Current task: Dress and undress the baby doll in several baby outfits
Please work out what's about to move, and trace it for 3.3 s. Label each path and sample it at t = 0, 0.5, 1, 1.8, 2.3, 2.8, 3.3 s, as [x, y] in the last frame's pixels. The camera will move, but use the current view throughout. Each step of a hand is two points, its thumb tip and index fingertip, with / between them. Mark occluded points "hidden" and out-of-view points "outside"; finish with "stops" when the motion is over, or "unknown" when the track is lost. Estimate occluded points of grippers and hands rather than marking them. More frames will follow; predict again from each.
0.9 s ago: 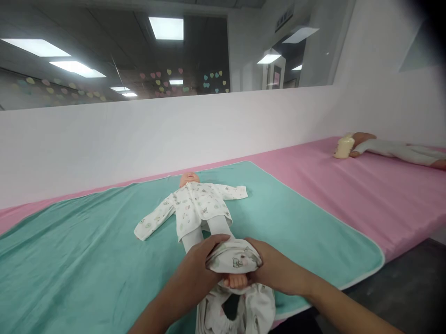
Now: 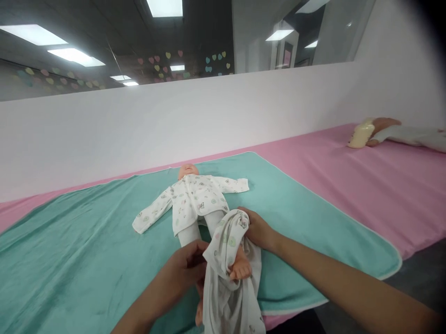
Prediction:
white printed baby pants: [231, 274] [243, 274] [196, 267] [195, 258] [203, 246] [200, 255] [180, 253]
left hand: [214, 263]/[217, 261] [255, 301]/[247, 258] [152, 223]/[125, 239] [182, 212]/[184, 205] [183, 216]/[191, 219] [189, 248]/[192, 247] [186, 218]/[179, 230]
right hand: [235, 226]/[236, 225] [234, 225]/[234, 226] [242, 220]/[242, 222] [193, 227]/[192, 225] [198, 215]/[200, 215] [201, 223]/[203, 220] [183, 281]/[176, 261]

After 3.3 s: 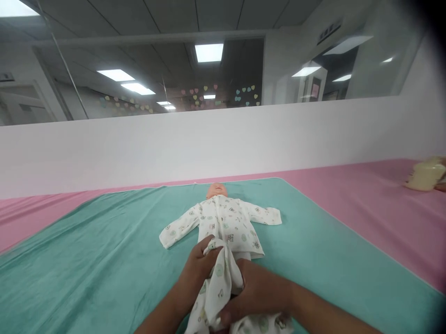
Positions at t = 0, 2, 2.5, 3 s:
white printed baby pants: [220, 288] [229, 306] [238, 302] [225, 298]
left hand: [226, 246]/[215, 257] [221, 270]/[228, 270] [230, 293]/[235, 272] [222, 277]/[223, 267]

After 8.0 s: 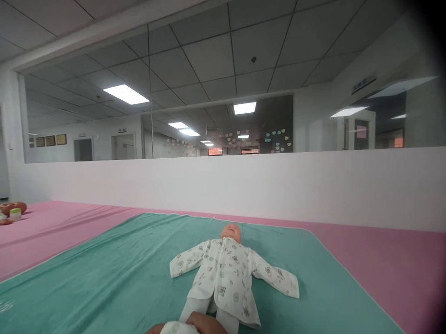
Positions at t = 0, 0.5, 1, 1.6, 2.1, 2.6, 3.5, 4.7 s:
white printed baby shirt: [226, 274] [226, 270] [228, 267] [235, 259] [249, 271] [246, 273] [243, 274] [210, 272]

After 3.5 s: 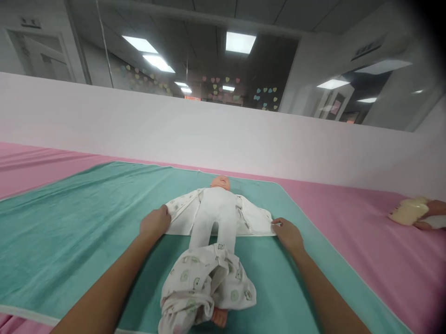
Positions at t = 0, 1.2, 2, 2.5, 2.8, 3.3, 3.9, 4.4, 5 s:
white printed baby pants: [206, 283] hidden [217, 253] [224, 251] [216, 254] [213, 252] [219, 262] [217, 250] [215, 237]
baby doll with white cloth body: [217, 212] [217, 212] [217, 212] [217, 212] [217, 212] [217, 212] [217, 212] [217, 212] [217, 201]
white printed baby shirt: [238, 212] [247, 211] stops
left hand: [168, 213]/[168, 215] [211, 265]/[203, 263] [209, 245]/[208, 246] [208, 255]/[217, 239] [195, 249]/[206, 241] [192, 235]/[195, 224] [202, 221]/[206, 211] [200, 209]/[203, 206] [203, 200]/[204, 201]
right hand: [277, 226]/[274, 224] [220, 270]/[234, 268] [229, 245]/[240, 257] [229, 255]/[238, 248] [238, 259]/[247, 251] [247, 247]/[248, 242] [239, 232]/[231, 217] [235, 211]/[232, 201] [229, 196]/[226, 197]

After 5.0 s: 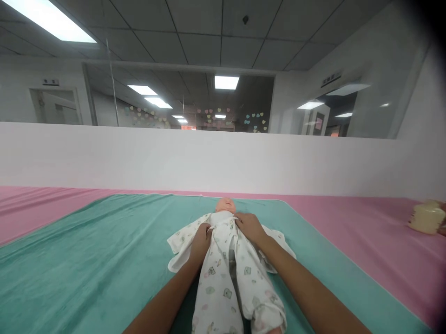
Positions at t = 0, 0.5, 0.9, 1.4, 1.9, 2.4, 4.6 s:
left hand: [211, 228]/[212, 229] [210, 228]/[212, 227] [211, 229]/[212, 231] [211, 230]/[212, 232] [211, 230]/[212, 232] [211, 230]/[212, 232] [224, 241]/[226, 236]
right hand: [238, 220]/[235, 222] [241, 223]/[240, 219] [240, 224]/[237, 215] [241, 225]/[237, 216] [242, 226]/[237, 216] [242, 226]/[237, 216] [245, 234]/[236, 236]

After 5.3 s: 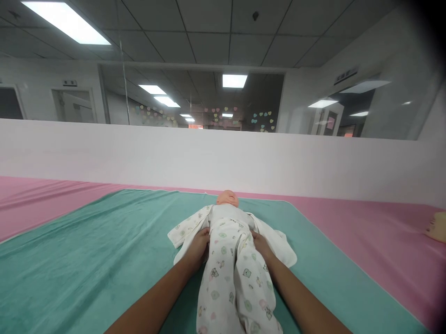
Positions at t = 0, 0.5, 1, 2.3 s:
left hand: [219, 237]/[218, 235] [213, 227]/[210, 233] [212, 228]/[209, 231] [212, 218]/[212, 220]
right hand: [243, 238]/[239, 235] [247, 232]/[248, 233] [247, 228]/[247, 234] [240, 219]/[241, 221]

